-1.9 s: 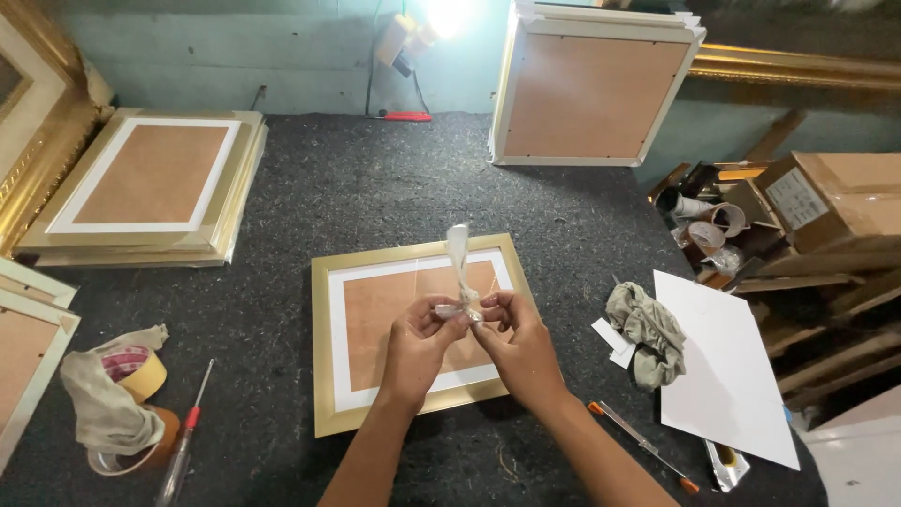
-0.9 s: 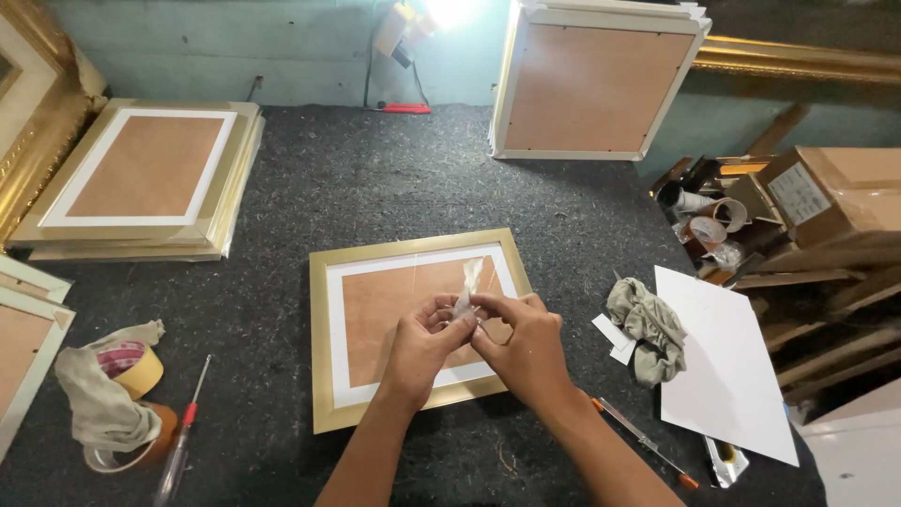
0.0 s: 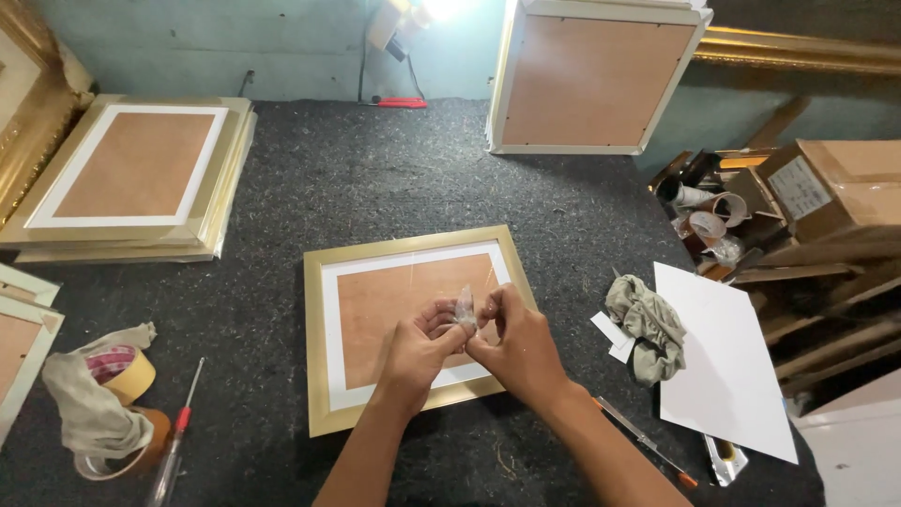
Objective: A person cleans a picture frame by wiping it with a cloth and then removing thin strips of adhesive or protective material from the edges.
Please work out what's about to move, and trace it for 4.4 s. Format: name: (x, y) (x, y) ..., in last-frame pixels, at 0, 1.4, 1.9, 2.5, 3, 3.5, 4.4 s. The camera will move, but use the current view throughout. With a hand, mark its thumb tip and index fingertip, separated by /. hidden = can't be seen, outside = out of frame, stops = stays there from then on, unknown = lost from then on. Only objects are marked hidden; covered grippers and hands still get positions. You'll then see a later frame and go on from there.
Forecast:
left hand: (474, 330)/(467, 305) (463, 328)/(457, 300) (471, 327)/(455, 294) (459, 327)/(450, 290) (471, 325)/(455, 295) (478, 326)/(453, 292) (454, 312)/(451, 306)
right hand: (475, 336)/(488, 317) (463, 329)/(470, 320) (480, 325)/(480, 321) (473, 328)/(469, 316) (475, 308)/(467, 309) (466, 314)/(463, 331) (484, 307)/(482, 306)

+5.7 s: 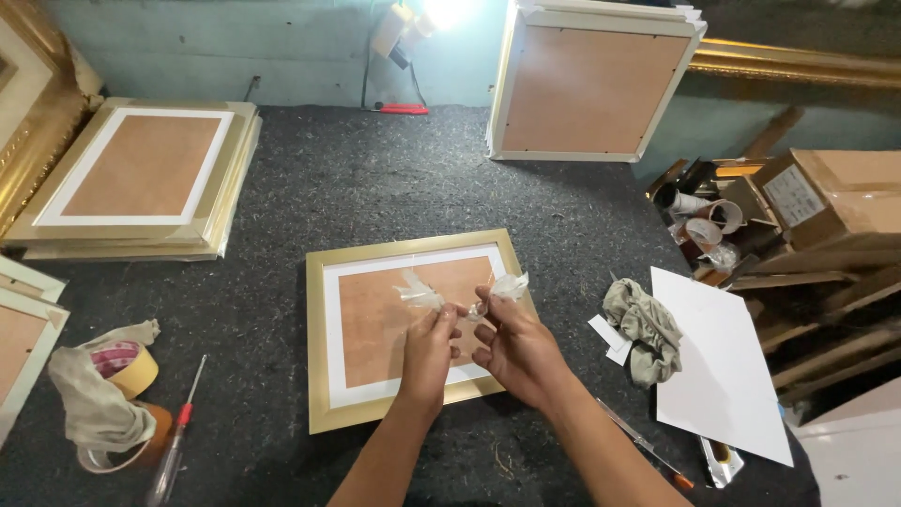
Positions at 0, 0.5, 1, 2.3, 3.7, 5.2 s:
crumpled clear plastic film strip: (465, 306) (460, 296) (466, 319) (456, 305) (460, 296) (487, 295)
left hand: (451, 305)/(469, 313) (450, 302)/(451, 301) (462, 314)/(457, 315) (473, 304)/(452, 311) (439, 281)/(432, 292) (487, 313)/(476, 304)
right hand: (488, 297)/(474, 290) (483, 301)/(484, 303) (453, 349)/(466, 341) (460, 323)/(466, 306) (479, 289)/(481, 306) (484, 297)/(480, 287)

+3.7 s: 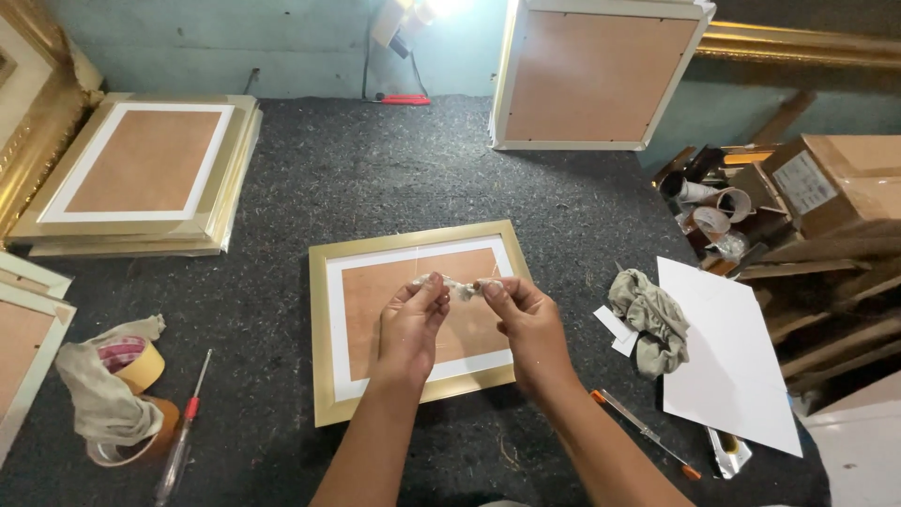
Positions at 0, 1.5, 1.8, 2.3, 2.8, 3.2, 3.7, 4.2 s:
crumpled clear plastic film strip: (462, 289) (489, 288) (467, 313) (470, 310) (470, 304) (459, 293) stops
left hand: (441, 274)/(434, 285) (489, 306)/(478, 296) (486, 323)/(472, 285) (488, 328)/(476, 307) (481, 308)/(473, 294) (469, 294)/(459, 286) (474, 292)/(470, 294) (457, 276)/(454, 286)
right hand: (481, 282)/(483, 298) (486, 289)/(482, 279) (467, 323)/(466, 319) (481, 310)/(488, 316) (479, 286)/(482, 293) (463, 306)/(466, 295) (470, 315)/(498, 298) (480, 303)/(488, 293)

